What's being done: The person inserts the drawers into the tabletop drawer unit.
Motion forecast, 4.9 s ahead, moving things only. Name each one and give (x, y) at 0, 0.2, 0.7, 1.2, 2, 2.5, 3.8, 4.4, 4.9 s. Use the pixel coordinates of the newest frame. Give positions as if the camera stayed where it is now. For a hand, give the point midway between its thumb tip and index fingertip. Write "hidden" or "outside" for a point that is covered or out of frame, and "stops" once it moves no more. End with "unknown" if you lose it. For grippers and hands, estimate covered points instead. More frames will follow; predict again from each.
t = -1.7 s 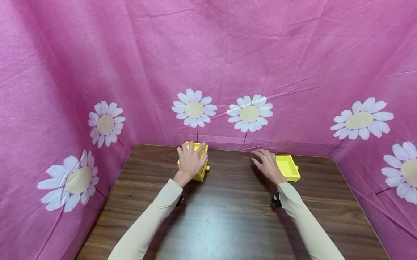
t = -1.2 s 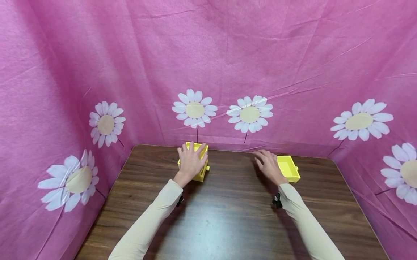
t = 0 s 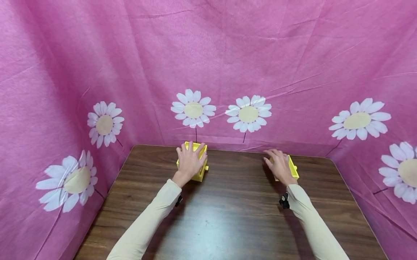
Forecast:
right hand: (270, 155) (271, 155) (275, 156) (279, 157) (290, 157) (298, 160) (301, 166) (300, 170) (300, 170)

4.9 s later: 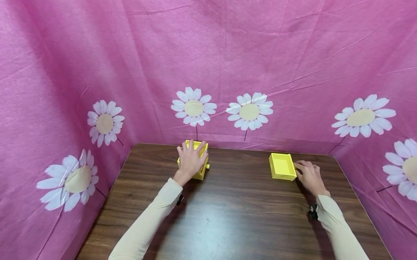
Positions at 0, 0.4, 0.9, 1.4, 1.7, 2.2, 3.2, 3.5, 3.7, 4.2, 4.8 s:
small yellow drawer with knob: (283, 166) (282, 166) (281, 165) (277, 165) (276, 163) (275, 163) (269, 162) (267, 161) (266, 161) (262, 158) (258, 158)
right hand: (302, 168) (302, 168) (300, 168) (297, 167) (295, 166) (294, 164) (287, 163) (285, 163) (284, 163) (280, 161) (275, 160)

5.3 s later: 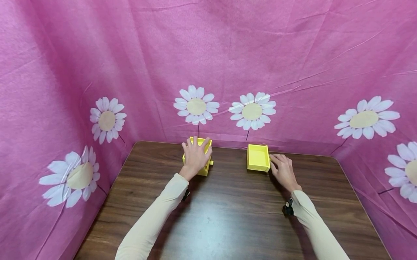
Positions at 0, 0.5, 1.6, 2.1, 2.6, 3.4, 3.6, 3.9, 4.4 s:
small yellow drawer with knob: (258, 157) (257, 158) (250, 158) (247, 157) (244, 156) (241, 157) (240, 157) (239, 156) (236, 157)
right hand: (275, 160) (273, 160) (266, 160) (265, 159) (261, 158) (257, 158) (256, 158) (254, 158) (252, 158)

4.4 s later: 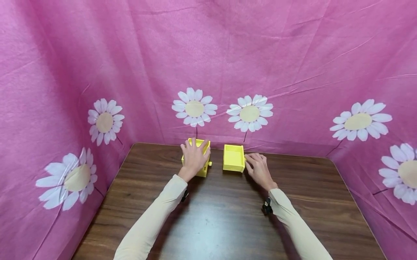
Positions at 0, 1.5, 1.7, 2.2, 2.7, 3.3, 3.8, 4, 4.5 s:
small yellow drawer with knob: (234, 158) (226, 160) (226, 160) (222, 160) (220, 160) (219, 160) (217, 160) stops
right hand: (250, 160) (241, 161) (241, 161) (237, 161) (235, 161) (234, 162) (232, 162) stops

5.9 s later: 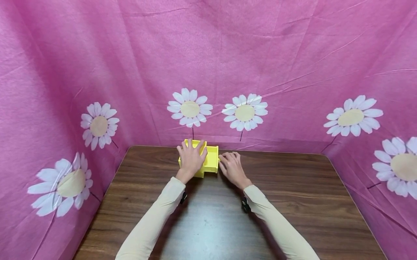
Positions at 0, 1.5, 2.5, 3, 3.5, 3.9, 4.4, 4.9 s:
right hand: (222, 161) (219, 160) (218, 160) (215, 161) (214, 161) (212, 160) stops

